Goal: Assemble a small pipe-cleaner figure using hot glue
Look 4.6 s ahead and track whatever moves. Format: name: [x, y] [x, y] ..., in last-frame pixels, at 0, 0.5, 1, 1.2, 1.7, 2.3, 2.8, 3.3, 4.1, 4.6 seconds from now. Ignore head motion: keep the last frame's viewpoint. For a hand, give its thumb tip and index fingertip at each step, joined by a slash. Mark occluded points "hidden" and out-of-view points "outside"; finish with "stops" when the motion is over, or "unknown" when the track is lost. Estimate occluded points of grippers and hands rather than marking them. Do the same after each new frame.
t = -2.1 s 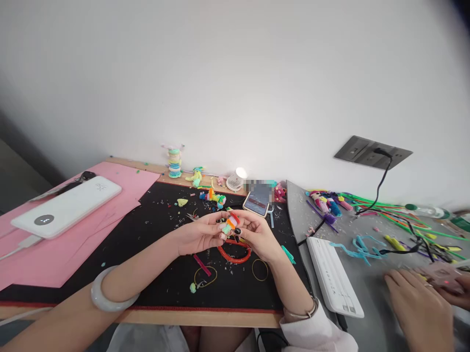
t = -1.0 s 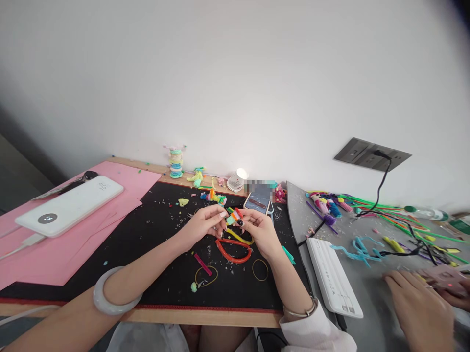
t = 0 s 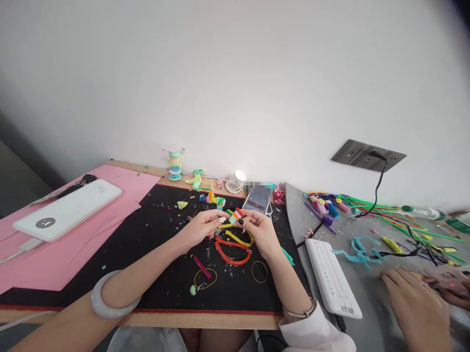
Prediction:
small striped pipe-cleaner figure: [235, 216] [235, 216] [231, 220] [230, 221] [229, 220] [228, 219] [229, 217] [230, 217] [221, 209] [221, 208]
pink hot glue gun: [442, 280] [442, 280] [442, 280] [442, 280] [442, 280] [442, 280] [442, 280] [442, 280] [301, 210] [301, 211]
left hand: [226, 218]/[231, 218] [226, 218]/[229, 218] [230, 226]/[227, 222] [231, 230]/[226, 224] [229, 225]/[229, 221] [228, 222]/[231, 226] [228, 220]/[229, 223] [228, 219]/[230, 223] [220, 209]/[218, 214] [219, 210]/[219, 211]
right hand: [240, 221]/[238, 212] [240, 221]/[238, 212] [237, 224]/[234, 215] [235, 225]/[232, 216] [236, 224]/[230, 214] [234, 224]/[231, 214] [237, 224]/[233, 221] [234, 225]/[232, 226] [304, 212]/[311, 203] [305, 221]/[308, 208]

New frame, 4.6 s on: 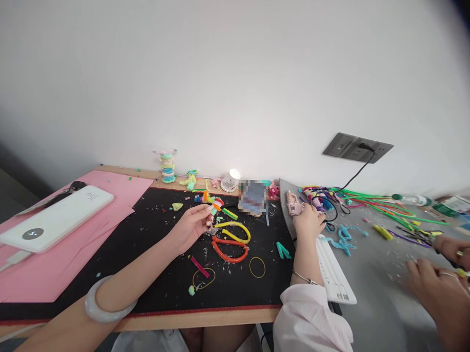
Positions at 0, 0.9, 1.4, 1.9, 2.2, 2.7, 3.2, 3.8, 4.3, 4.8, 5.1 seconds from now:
pink hot glue gun: [295, 205] [270, 207] [242, 210] [238, 211] [237, 212] [238, 211] [238, 211] [273, 198] [281, 204] [283, 210] [283, 210]
left hand: [214, 209]/[213, 210] [208, 206]/[207, 208] [208, 205]/[205, 210] [209, 206]/[206, 210] [210, 206]/[207, 209] [208, 205]/[204, 211] [208, 205]/[204, 210] [207, 204]/[202, 211] [211, 205]/[207, 212] [214, 208]/[212, 218] [217, 211]/[217, 219]

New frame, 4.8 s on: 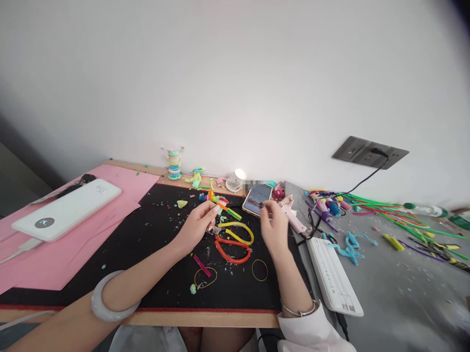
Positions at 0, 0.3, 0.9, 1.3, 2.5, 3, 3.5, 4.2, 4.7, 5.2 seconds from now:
small striped pipe-cleaner figure: [221, 205] [224, 209] [225, 210] [225, 210] [227, 212] stops
left hand: [219, 207]/[216, 217] [222, 210]/[221, 219] [224, 211]/[221, 221] [224, 211]/[221, 219] [223, 215]/[225, 216] stops
right hand: [264, 208]/[261, 206] [233, 217]/[230, 219] [230, 214]/[230, 222] [230, 212]/[232, 221] [231, 215]/[231, 210] [232, 216]/[232, 213] [232, 217]/[228, 210] stops

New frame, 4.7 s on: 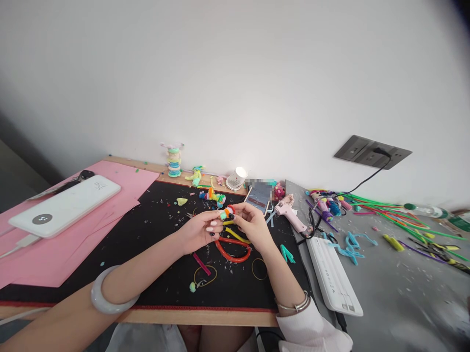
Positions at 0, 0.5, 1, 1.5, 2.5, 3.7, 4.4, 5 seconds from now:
left hand: [222, 213]/[221, 216] [222, 213]/[220, 217] [223, 214]/[223, 218] [225, 212]/[224, 223] stops

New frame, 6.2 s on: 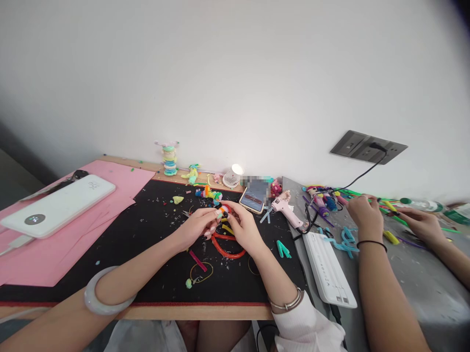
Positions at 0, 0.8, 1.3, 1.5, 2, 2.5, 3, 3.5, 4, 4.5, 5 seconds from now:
left hand: [222, 210]/[219, 222] [222, 210]/[218, 223] [222, 210]/[218, 224] [223, 210]/[218, 224] [223, 211]/[218, 224] [223, 211]/[218, 224] [224, 212]/[218, 224] [224, 211]/[218, 225] [223, 211]/[219, 225] [219, 206]/[217, 223] [211, 201]/[214, 204]

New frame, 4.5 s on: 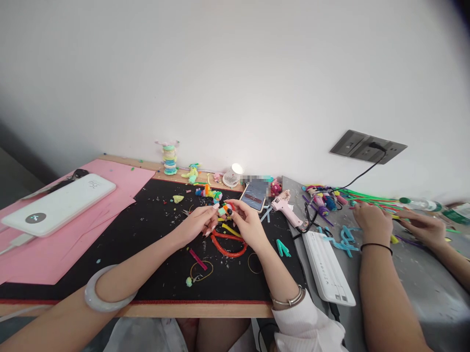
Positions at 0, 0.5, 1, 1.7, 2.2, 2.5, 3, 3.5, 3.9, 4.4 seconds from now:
left hand: [219, 205]/[217, 222] [211, 200]/[214, 203] [214, 203]/[211, 211] [210, 211]/[214, 210] [205, 216]/[208, 220] [205, 219]/[208, 223] [209, 205]/[212, 214] [223, 211]/[222, 212] [223, 213]/[222, 216] [223, 216]/[221, 216]

